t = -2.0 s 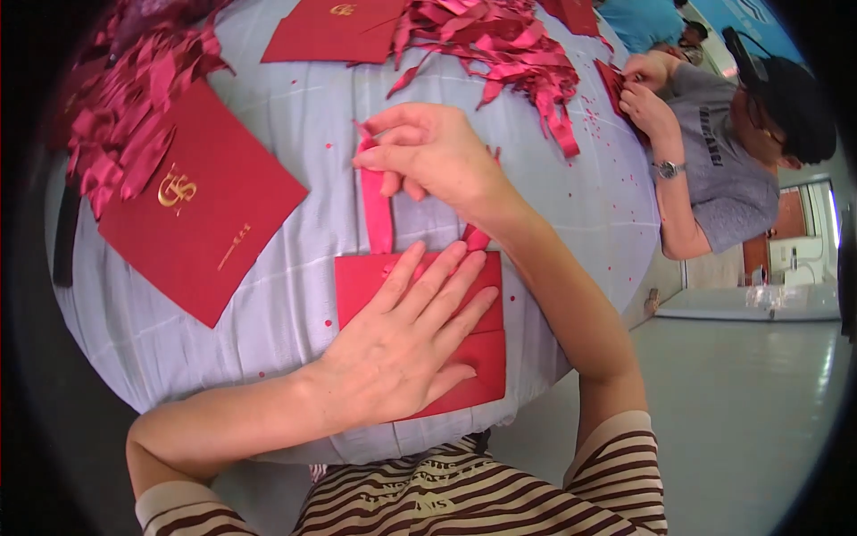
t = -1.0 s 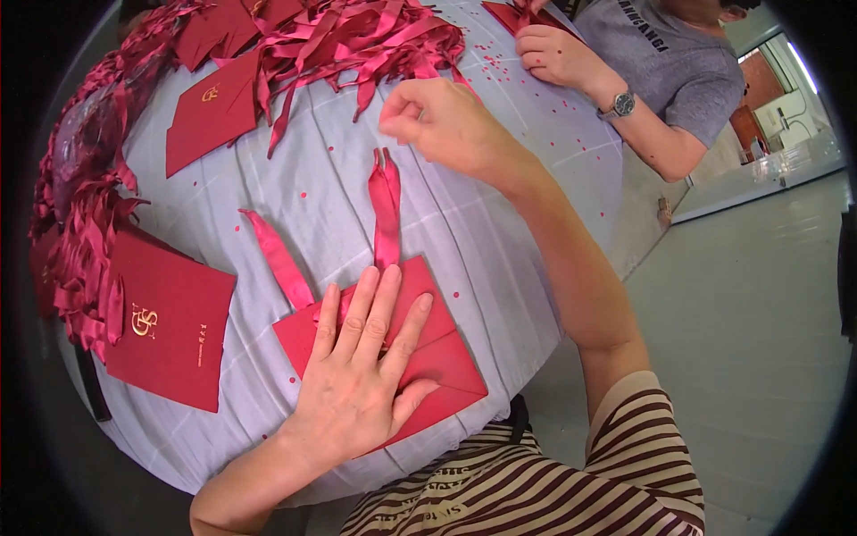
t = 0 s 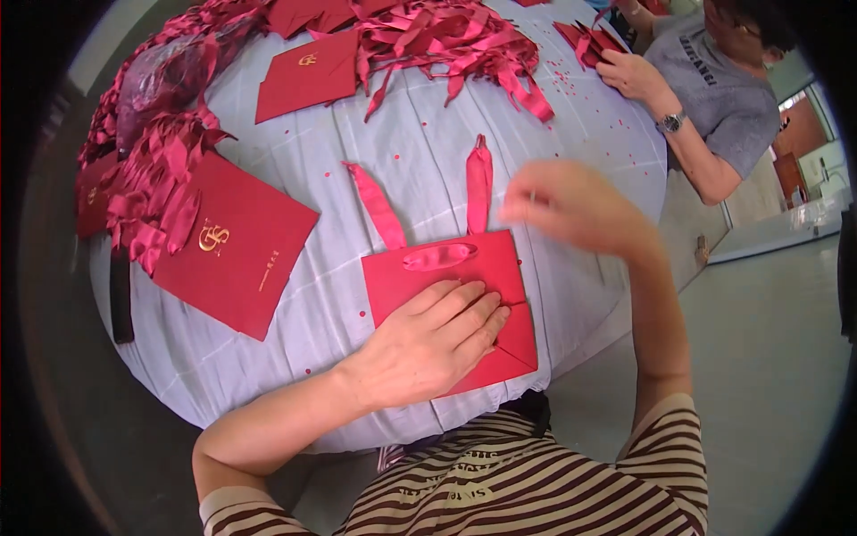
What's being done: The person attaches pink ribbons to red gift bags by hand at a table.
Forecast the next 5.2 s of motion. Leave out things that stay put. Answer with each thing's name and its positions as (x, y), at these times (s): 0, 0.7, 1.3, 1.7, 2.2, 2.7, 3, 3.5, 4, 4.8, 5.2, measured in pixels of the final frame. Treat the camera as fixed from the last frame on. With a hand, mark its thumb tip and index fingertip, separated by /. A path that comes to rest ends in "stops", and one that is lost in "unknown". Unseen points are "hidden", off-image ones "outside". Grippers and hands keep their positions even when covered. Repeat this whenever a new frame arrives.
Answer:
red gift bag with pink ribbon handles: (449, 314) (587, 275) (437, 276) (421, 281) (424, 295) (437, 288) (441, 291) (451, 291) (442, 292) (454, 281) (455, 283)
left hand: (478, 344)/(503, 308) (443, 317)/(462, 251) (404, 253)/(374, 186) (384, 268)/(356, 189) (418, 267)/(413, 206) (454, 317)/(458, 237) (474, 338)/(481, 267) (481, 341)/(485, 273) (470, 342)/(488, 271) (482, 333)/(487, 267) (479, 336)/(484, 270)
right hand: (508, 211)/(524, 201) (614, 194)/(625, 186) (479, 204)/(463, 196) (508, 180)/(499, 160) (493, 165)/(496, 166) (483, 134)/(513, 105) (448, 222)/(453, 213) (451, 230)/(455, 223) (491, 164)/(504, 179) (478, 161)/(504, 149) (469, 142)/(484, 144)

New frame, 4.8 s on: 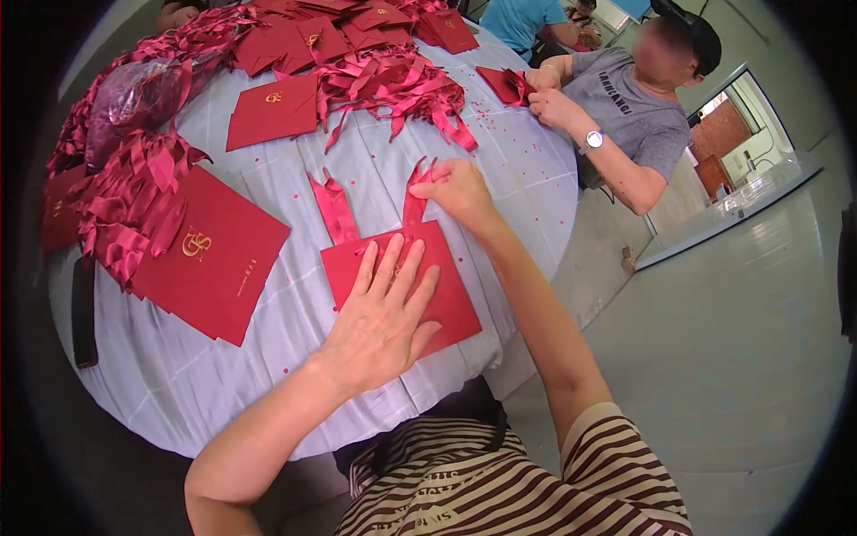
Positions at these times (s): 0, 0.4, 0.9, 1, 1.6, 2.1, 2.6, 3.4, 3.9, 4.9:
red gift bag with pink ribbon handles: (402, 295) (403, 296) (399, 295) (399, 295) (400, 296) (387, 301) (396, 297) (250, 253) (249, 255) (205, 250)
stack of red gift bags with ribbons: (202, 251) (202, 251) (202, 251) (202, 251) (202, 251) (202, 251) (202, 251) (202, 251) (191, 250) (177, 251)
left hand: (435, 327)/(432, 269) (433, 330)/(430, 273) (430, 329)/(428, 273) (431, 330)/(428, 273) (432, 325)/(425, 272) (345, 245)/(319, 228) (346, 217)/(354, 230) (162, 332)/(117, 313) (205, 268)/(200, 233) (170, 267)/(93, 248)
right hand: (414, 191)/(435, 180) (406, 175)/(419, 176) (401, 173)/(419, 172) (409, 170)/(426, 169) (413, 213)/(424, 202) (411, 235)/(414, 235) (423, 220)/(419, 217) (252, 204)/(266, 157) (260, 226)/(264, 190) (215, 219)/(231, 192)

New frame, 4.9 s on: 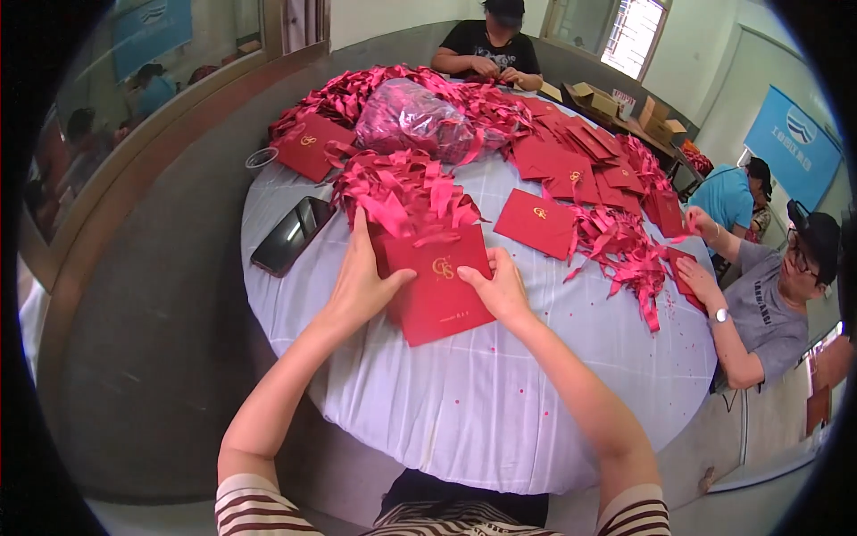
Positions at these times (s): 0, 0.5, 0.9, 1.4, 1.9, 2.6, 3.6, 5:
red gift bag with pink ribbon handles: (441, 284) (442, 255) (441, 220) (436, 226) (463, 231) stops
stack of red gift bags with ribbons: (422, 268) (426, 242) (426, 210) (420, 211) (441, 215) stops
red gift bag with gold logo: (536, 224) (536, 224) (536, 224) (534, 220) (549, 220) (592, 328) (622, 348) (576, 382)
left hand: (412, 275)/(356, 205) (415, 242)/(359, 196) (413, 206)/(358, 181) (412, 215)/(359, 173) (475, 279)/(461, 227) (551, 297)/(564, 267) (571, 337)/(589, 331) (560, 321)/(562, 328)
right hand: (461, 269)/(481, 258) (459, 239)/(477, 229) (451, 201)/(466, 190) (550, 221)/(572, 223) (550, 237)/(563, 241) (608, 336)/(620, 289) (622, 349)/(630, 344) (558, 338)/(549, 361)

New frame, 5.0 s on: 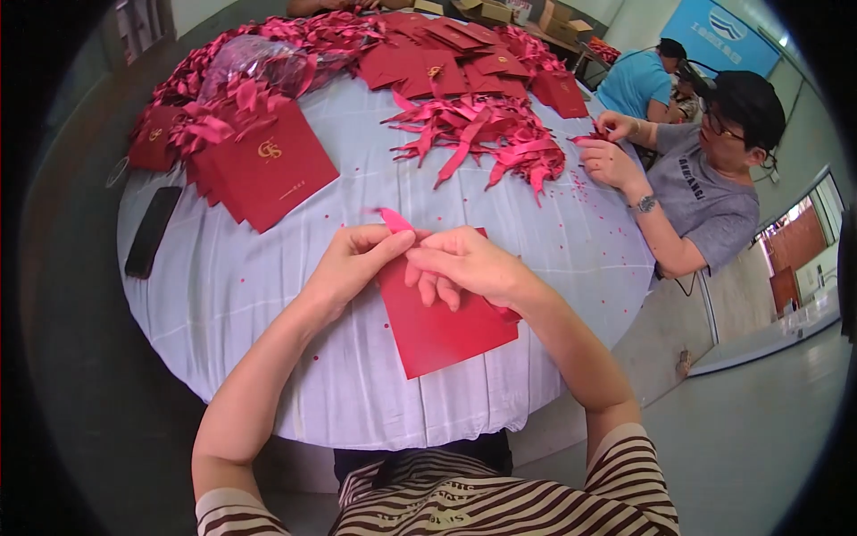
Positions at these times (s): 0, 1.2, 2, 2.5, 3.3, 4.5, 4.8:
red gift bag with gold logo: (446, 303) (431, 272) (443, 250) (443, 243) (447, 250) (461, 254) (450, 268)
pink satin ribbon: (426, 247) (445, 237) (472, 248) (471, 237) (461, 258) (492, 248) (477, 279)
left hand: (407, 232)/(421, 239) (394, 240)/(400, 204) (394, 244)/(415, 201) (398, 223)/(427, 185) (409, 237)/(435, 199) (416, 242)/(447, 186) (412, 254)/(426, 217)
right hand: (410, 254)/(412, 284) (412, 161)/(396, 172) (443, 235)/(450, 230) (444, 223)/(455, 223) (438, 231)/(451, 237) (458, 229)/(460, 205) (463, 211)/(471, 207)

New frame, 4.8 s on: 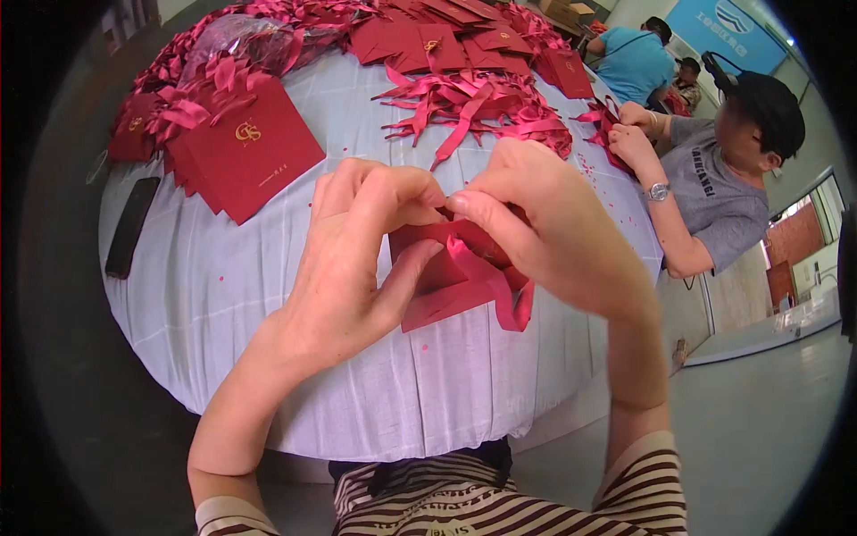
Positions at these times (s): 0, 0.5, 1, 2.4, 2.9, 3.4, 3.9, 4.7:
red gift bag with gold logo: (459, 265) (499, 276) (483, 288) (465, 261) (417, 246) (411, 255) (416, 252) (480, 232)
pink satin ribbon: (490, 279) (507, 301) (501, 308) (460, 258) (428, 207) (452, 195) (486, 209) (505, 282)
left hand: (415, 247)/(433, 205) (432, 263)/(467, 236) (446, 261)/(440, 231) (431, 240)/(438, 211) (373, 193)/(375, 185) (362, 203)/(359, 191) (409, 190)/(408, 183) (488, 184)/(500, 177)
right hand: (476, 198)/(485, 193) (477, 234)/(482, 238) (459, 230)/(461, 231) (386, 68)/(394, 82) (469, 225)/(473, 227) (528, 187)/(525, 179) (571, 167)/(551, 150) (522, 215)/(512, 228)

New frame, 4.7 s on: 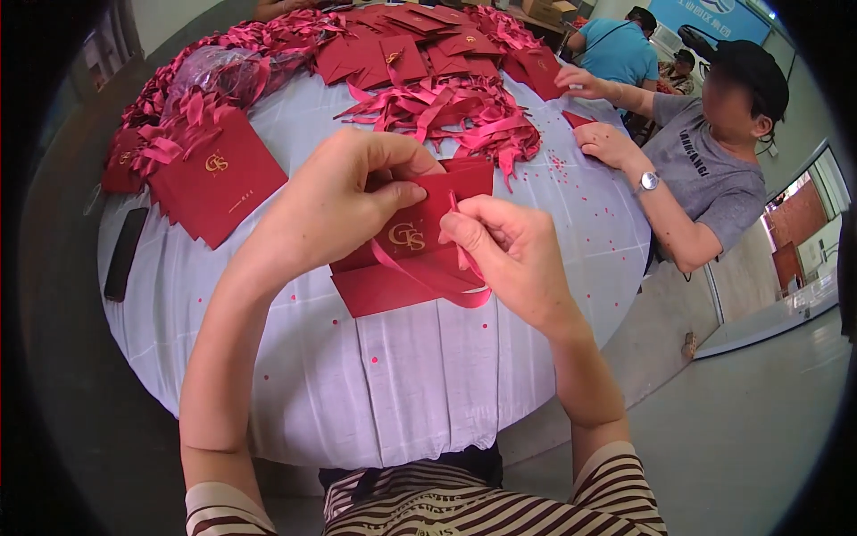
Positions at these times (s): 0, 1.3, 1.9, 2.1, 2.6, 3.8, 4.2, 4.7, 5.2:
red gift bag with gold logo: (408, 241) (445, 236) (447, 233) (437, 237) (419, 243) (430, 226) (436, 235) (436, 230) (408, 256)
pink satin ribbon: (439, 289) (464, 312) (477, 302) (484, 313) (514, 289) (470, 171) (486, 155) (483, 156) (406, 163)
left hand: (411, 192)/(424, 183) (432, 220)/(453, 192) (451, 232)/(463, 218) (469, 247)/(474, 226) (468, 231)/(480, 198) (454, 214)/(457, 199) (457, 226)/(458, 206) (457, 226)/(454, 209) (399, 213)/(399, 205)
right hand: (449, 219)/(445, 233) (471, 234)/(473, 235) (485, 232)/(508, 202) (495, 248)/(505, 220) (506, 219)/(518, 222) (480, 95)/(471, 104) (530, 85)/(497, 83) (468, 165)/(446, 186) (603, 155)/(599, 152)

